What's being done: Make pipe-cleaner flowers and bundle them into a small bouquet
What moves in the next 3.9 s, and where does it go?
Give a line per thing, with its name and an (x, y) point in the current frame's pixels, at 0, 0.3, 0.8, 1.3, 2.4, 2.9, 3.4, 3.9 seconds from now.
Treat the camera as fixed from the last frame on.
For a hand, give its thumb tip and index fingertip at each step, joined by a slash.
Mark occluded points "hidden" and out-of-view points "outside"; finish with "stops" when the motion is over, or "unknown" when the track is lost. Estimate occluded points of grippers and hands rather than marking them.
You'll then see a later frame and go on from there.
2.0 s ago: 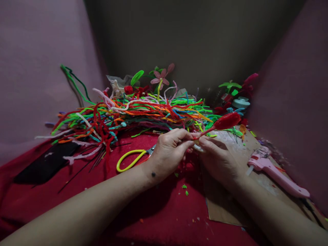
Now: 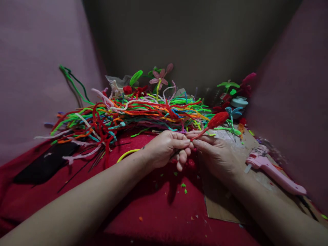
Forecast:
red pipe-cleaner tulip on a stem: (216, 121) (221, 124) (223, 123) (223, 118) (219, 116) (219, 117) (220, 119) (220, 121)
left hand: (192, 142)/(191, 150) (187, 142)/(187, 144) (190, 142)/(191, 147) (194, 142)/(197, 148) (193, 141)/(191, 148) (195, 142)/(195, 151) (187, 124)/(195, 141) (182, 128)/(180, 139)
right hand: (194, 142)/(191, 135) (196, 139)/(192, 132) (195, 139)/(191, 131) (199, 138)/(195, 134) unknown

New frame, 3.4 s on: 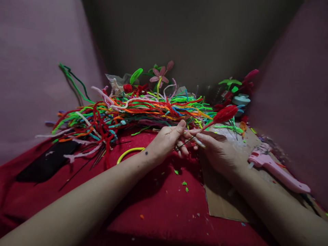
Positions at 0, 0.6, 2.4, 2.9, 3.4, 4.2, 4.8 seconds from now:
red pipe-cleaner tulip on a stem: (222, 116) (221, 119) (256, 100) (288, 96) outside (324, 94) (258, 98)
small roll of floral tape: (199, 142) (199, 142) (217, 128) (236, 123) (258, 116) (257, 116) (225, 129)
left hand: (188, 122)/(196, 139) (182, 126)/(180, 137) unknown
right hand: (197, 136)/(189, 131) (197, 135)/(191, 133) (221, 119)/(215, 116) unknown

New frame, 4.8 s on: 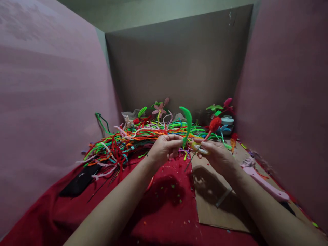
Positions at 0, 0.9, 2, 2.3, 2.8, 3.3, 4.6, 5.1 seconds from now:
red pipe-cleaner tulip on a stem: (214, 126) (206, 133) (204, 134) (205, 134) (206, 135) (201, 132) (206, 136) (205, 133)
green pipe-cleaner leaf: (188, 122) (191, 135) (188, 138) (189, 139) (191, 142) (200, 142) (206, 150) (207, 147)
small roll of floral tape: (199, 148) (195, 158) hidden hidden hidden hidden hidden hidden
left hand: (184, 142)/(183, 143) (189, 156)/(189, 154) (188, 154)/(188, 157) (187, 154)/(187, 158) (186, 155)/(188, 159) (188, 154)/(186, 157) (186, 157)/(189, 158) (189, 155)/(184, 163)
right hand: (201, 143)/(195, 142) (191, 151)/(188, 152) (189, 152)/(192, 164) (189, 153)/(184, 157) (189, 153)/(184, 157) (189, 153)/(185, 151) (187, 153)/(185, 150) (189, 156)/(186, 153)

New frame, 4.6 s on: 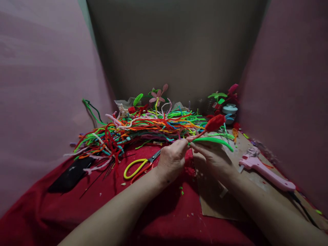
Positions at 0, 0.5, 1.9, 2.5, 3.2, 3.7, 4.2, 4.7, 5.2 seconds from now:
red pipe-cleaner tulip on a stem: (213, 125) (212, 120) (212, 119) (213, 120) (222, 126) (210, 120) (211, 119) (216, 120) (216, 120)
green pipe-cleaner leaf: (213, 140) (214, 136) (197, 129) (194, 123) (201, 126) (197, 124) (199, 132) (204, 136) (219, 135)
left hand: (188, 148)/(192, 149) (192, 146)/(188, 155) (199, 146)/(197, 152) (195, 145)/(194, 152) (196, 153)/(195, 160) (193, 148)/(193, 152) (196, 148)/(196, 154) (198, 153)/(197, 158) (198, 150)/(198, 159)
right hand: (191, 144)/(189, 140) (193, 147)/(189, 144) (196, 144)/(190, 142) (195, 144)/(194, 147) (198, 153)/(189, 147) (193, 143)/(189, 138) (195, 146)/(188, 141) (198, 152)/(192, 143) (199, 147)/(193, 143)

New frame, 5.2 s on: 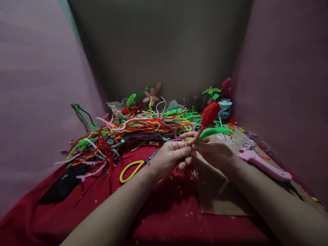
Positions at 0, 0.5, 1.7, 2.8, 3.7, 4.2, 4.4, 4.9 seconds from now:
red pipe-cleaner tulip on a stem: (209, 116) (205, 113) (207, 116) (205, 120) (204, 118) (208, 120) (206, 118) (208, 123)
green pipe-cleaner leaf: (213, 131) (213, 129) (215, 128) (200, 130) (192, 121) (193, 125) (192, 124) (194, 128)
left hand: (193, 148)/(194, 157) (191, 146)/(190, 154) (192, 151)/(193, 160) (185, 145)/(187, 148) (188, 144)/(184, 151) (187, 148)/(188, 156) (189, 146)/(190, 153) (184, 145)/(187, 150)
right hand: (194, 145)/(188, 141) (191, 144)/(186, 139) (193, 147)/(188, 145) (188, 146)/(188, 141) (189, 145)/(188, 139) (188, 149)/(182, 144) (188, 146)/(186, 146) (186, 142)/(183, 144)

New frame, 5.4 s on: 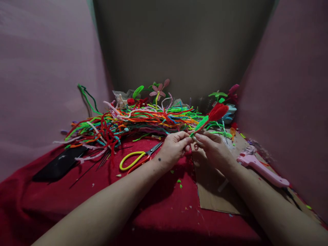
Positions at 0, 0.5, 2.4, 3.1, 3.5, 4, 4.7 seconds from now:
green pipe-cleaner leaf: (201, 124) (214, 123) (214, 128) (213, 125) (207, 114) (205, 118) (204, 121)
left hand: (194, 138)/(192, 144) (197, 140)/(197, 146) (195, 146)/(193, 137) (190, 140)/(194, 142) (197, 136)/(194, 146) (196, 141)/(197, 150) (196, 135)/(198, 145)

